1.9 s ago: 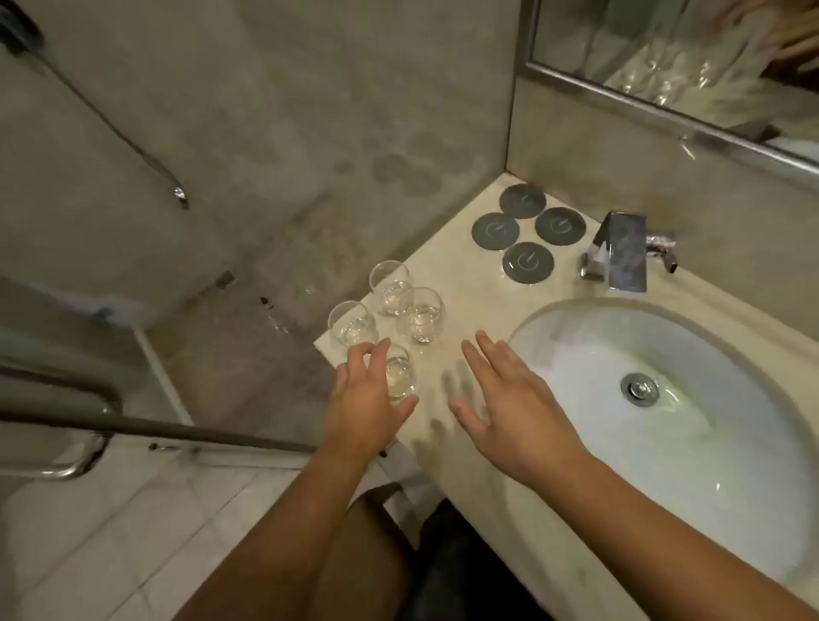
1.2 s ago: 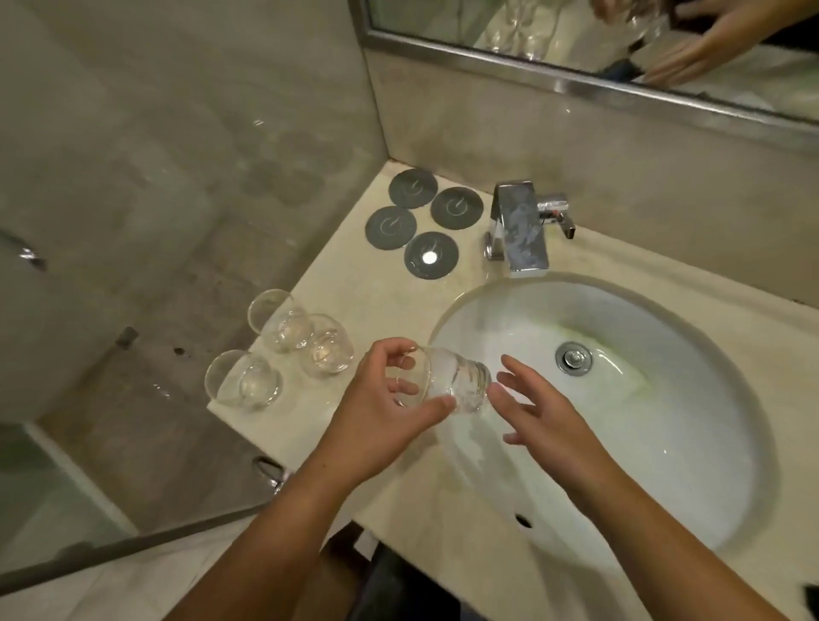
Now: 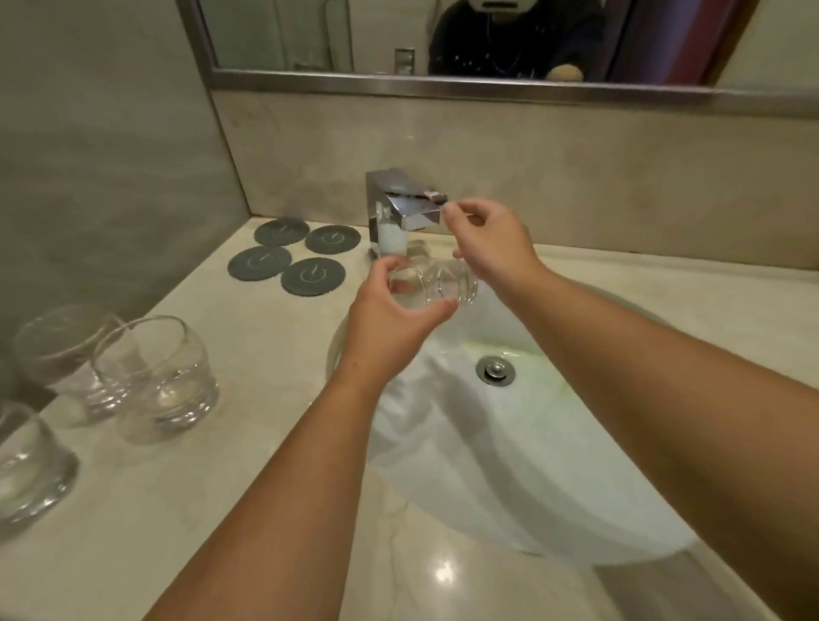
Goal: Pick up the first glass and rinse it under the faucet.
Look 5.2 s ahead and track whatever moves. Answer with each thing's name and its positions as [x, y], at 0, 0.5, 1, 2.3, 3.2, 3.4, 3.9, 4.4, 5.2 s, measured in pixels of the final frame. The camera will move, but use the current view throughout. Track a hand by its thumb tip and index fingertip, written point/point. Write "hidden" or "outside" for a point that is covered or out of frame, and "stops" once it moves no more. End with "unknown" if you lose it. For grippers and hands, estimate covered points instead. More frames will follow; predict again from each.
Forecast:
clear glass tumbler: [435, 283] [419, 278] [415, 277] [423, 275] [434, 269] [440, 274] [425, 267] [416, 270] [421, 285]
left hand: [455, 298]/[412, 259] [439, 285]/[393, 253] [435, 282]/[388, 256] [437, 274]/[395, 266] [453, 282]/[415, 250] [447, 287]/[418, 245] [436, 272]/[405, 256] [429, 270]/[402, 259] [429, 258]/[406, 262]
right hand: [444, 200]/[449, 209] [450, 190]/[440, 216] [455, 190]/[442, 218] [442, 260]/[420, 279] [448, 257]/[431, 276] [458, 251]/[433, 281] [438, 262]/[426, 272] [434, 257]/[427, 268] [431, 255]/[417, 261]

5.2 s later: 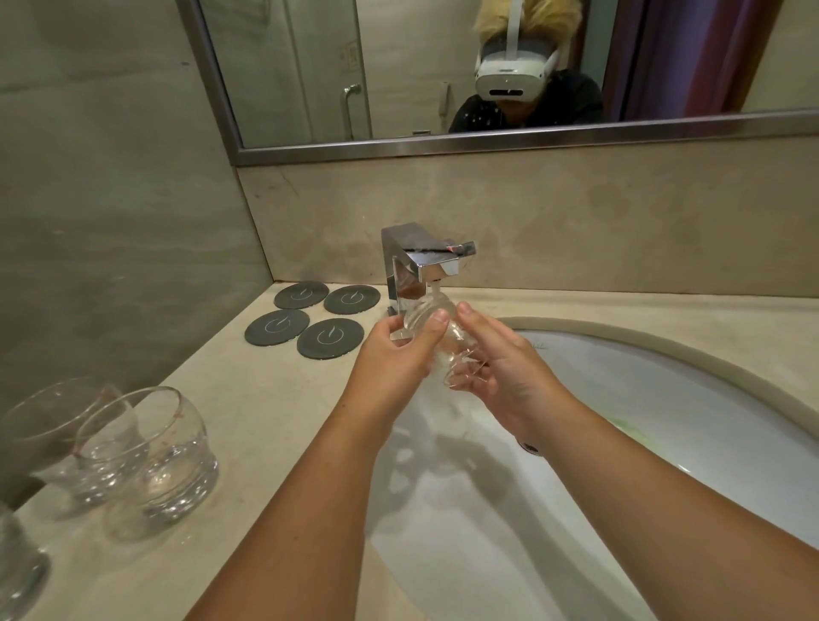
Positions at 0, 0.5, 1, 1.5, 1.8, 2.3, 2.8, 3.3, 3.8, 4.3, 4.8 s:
clear glass tumbler: [444, 341] [437, 329] [450, 334] [458, 338] [454, 333] [461, 332] [453, 317] [455, 321] [461, 323] [456, 332] [453, 330]
left hand: [451, 310]/[427, 317] [438, 307]/[414, 312] [457, 314]/[411, 304] [459, 326]/[416, 296] [461, 317]/[421, 299] [459, 318]/[422, 300] [455, 312]/[413, 291] [454, 308]/[419, 305] [459, 327]/[420, 288] [449, 318]/[414, 288] [441, 303]/[408, 298]
right hand: [453, 307]/[439, 315] [463, 302]/[440, 337] [474, 314]/[454, 331] [478, 311]/[449, 349] [472, 314]/[453, 340] [481, 307]/[462, 333] [488, 294]/[460, 328] [479, 308]/[467, 316] [482, 297]/[466, 318] [480, 318]/[443, 342] [467, 324]/[450, 331]

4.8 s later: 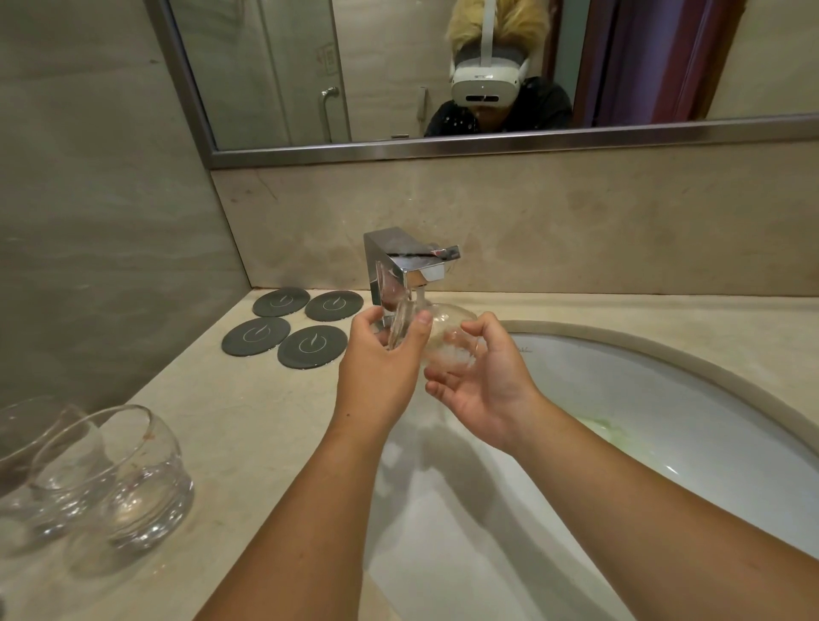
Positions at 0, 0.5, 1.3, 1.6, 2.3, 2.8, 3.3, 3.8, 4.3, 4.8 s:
clear glass tumbler: [439, 335] [435, 327] [410, 332] [416, 327] [422, 327] [415, 322] [425, 330] [410, 320] [437, 347] [453, 355]
left hand: [427, 309]/[392, 304] [434, 320]/[407, 301] [417, 320]/[381, 299] [408, 305]/[388, 308] [428, 328]/[400, 299] [423, 325]/[394, 299] [437, 314]/[407, 313] [434, 337]/[391, 299] [450, 338]/[409, 314] [460, 329]/[426, 326]
right hand: [453, 329]/[436, 336] [447, 306]/[434, 329] [427, 312]/[407, 341] [432, 320]/[417, 325] [444, 307]/[429, 327] [441, 310]/[427, 326] [441, 329]/[429, 321] [424, 312]/[400, 347] [440, 336]/[418, 337] [456, 335]/[443, 347]

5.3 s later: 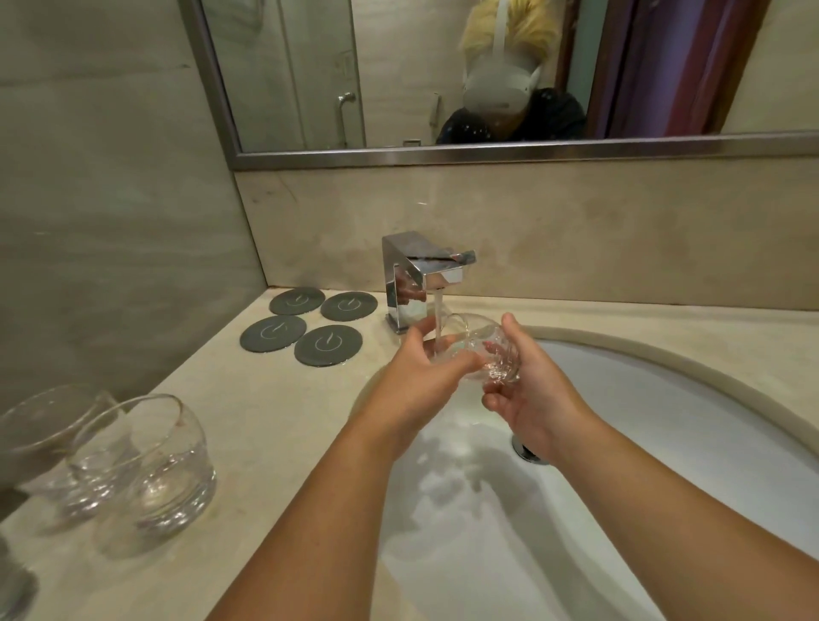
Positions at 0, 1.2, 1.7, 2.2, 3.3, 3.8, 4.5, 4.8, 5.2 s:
left hand: [498, 355]/[456, 319] [493, 350]/[443, 309] [495, 342]/[437, 316] [509, 352]/[432, 300] [494, 345]/[434, 313] [500, 350]/[453, 315] [500, 362]/[456, 312] [496, 335]/[449, 331] [494, 351]/[456, 314]
right hand: [495, 315]/[472, 345] [496, 315]/[476, 332] [491, 314]/[471, 331] [499, 315]/[474, 333] [490, 319]/[472, 337] [501, 313]/[479, 330] stops

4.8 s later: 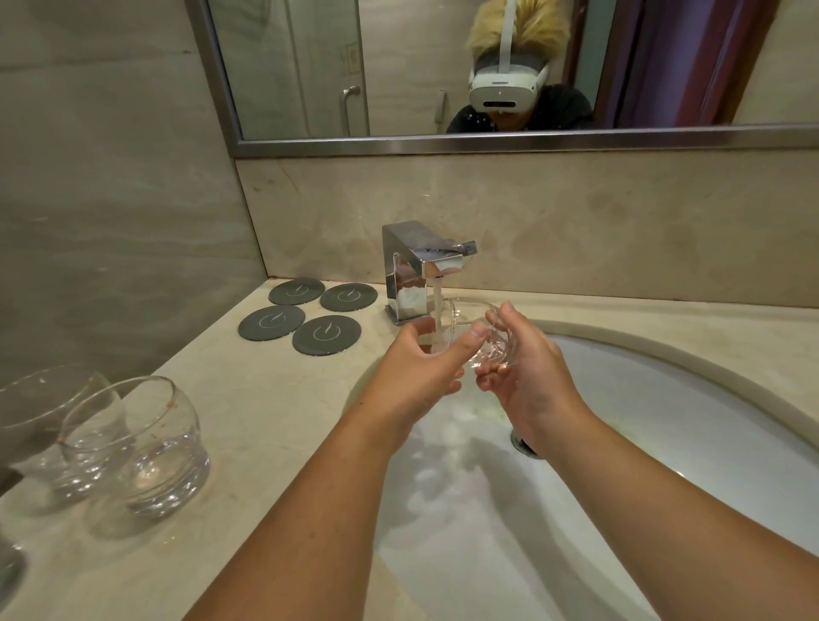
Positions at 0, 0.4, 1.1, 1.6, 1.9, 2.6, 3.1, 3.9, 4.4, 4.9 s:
left hand: [495, 324]/[449, 322] [493, 341]/[455, 305] [481, 330]/[439, 304] [479, 316]/[443, 321] [487, 330]/[449, 308] [488, 337]/[449, 313] [497, 321]/[450, 310] [500, 327]/[490, 333] [489, 331]/[494, 354] [483, 337]/[492, 344]

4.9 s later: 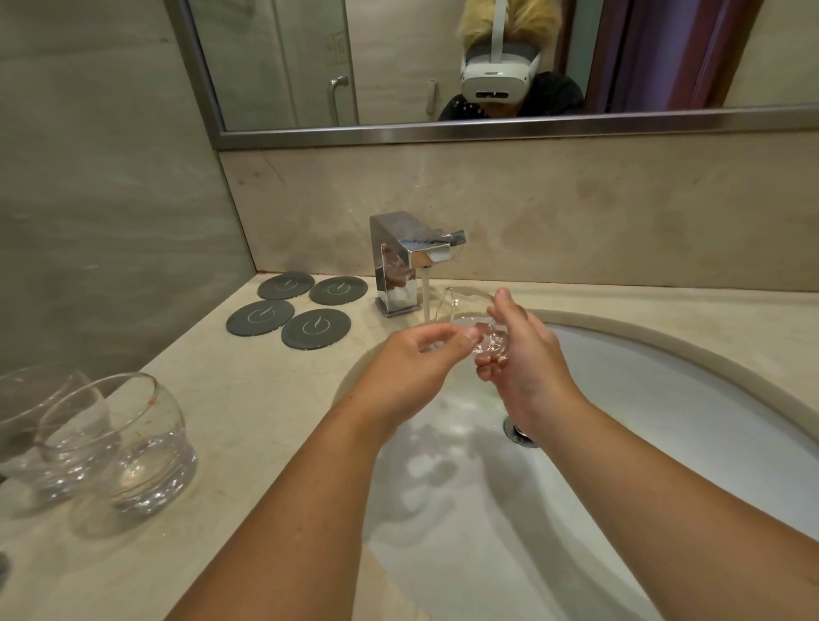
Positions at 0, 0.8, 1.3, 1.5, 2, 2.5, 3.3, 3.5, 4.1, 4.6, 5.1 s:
clear glass tumbler: [472, 324] [447, 324] [450, 314] [449, 318] [445, 320] [447, 330] [456, 329] [453, 333] [460, 328] stops
left hand: [472, 327]/[481, 334] [424, 314]/[436, 312] [417, 314]/[429, 315] [418, 315]/[432, 316] [411, 314]/[416, 311] [480, 319]/[411, 295] [489, 329]/[418, 287] [484, 327]/[435, 300] [486, 331]/[430, 297] [476, 315]/[423, 301] [480, 341]/[436, 297]
right hand: [496, 289]/[481, 311] [472, 300]/[454, 322] [440, 317]/[474, 284] [439, 315]/[473, 280] [427, 340]/[465, 289] [433, 370]/[461, 291] [478, 320]/[446, 331] [482, 319]/[452, 328] [481, 311]/[458, 323] [484, 310]/[467, 314] [490, 298]/[454, 331]

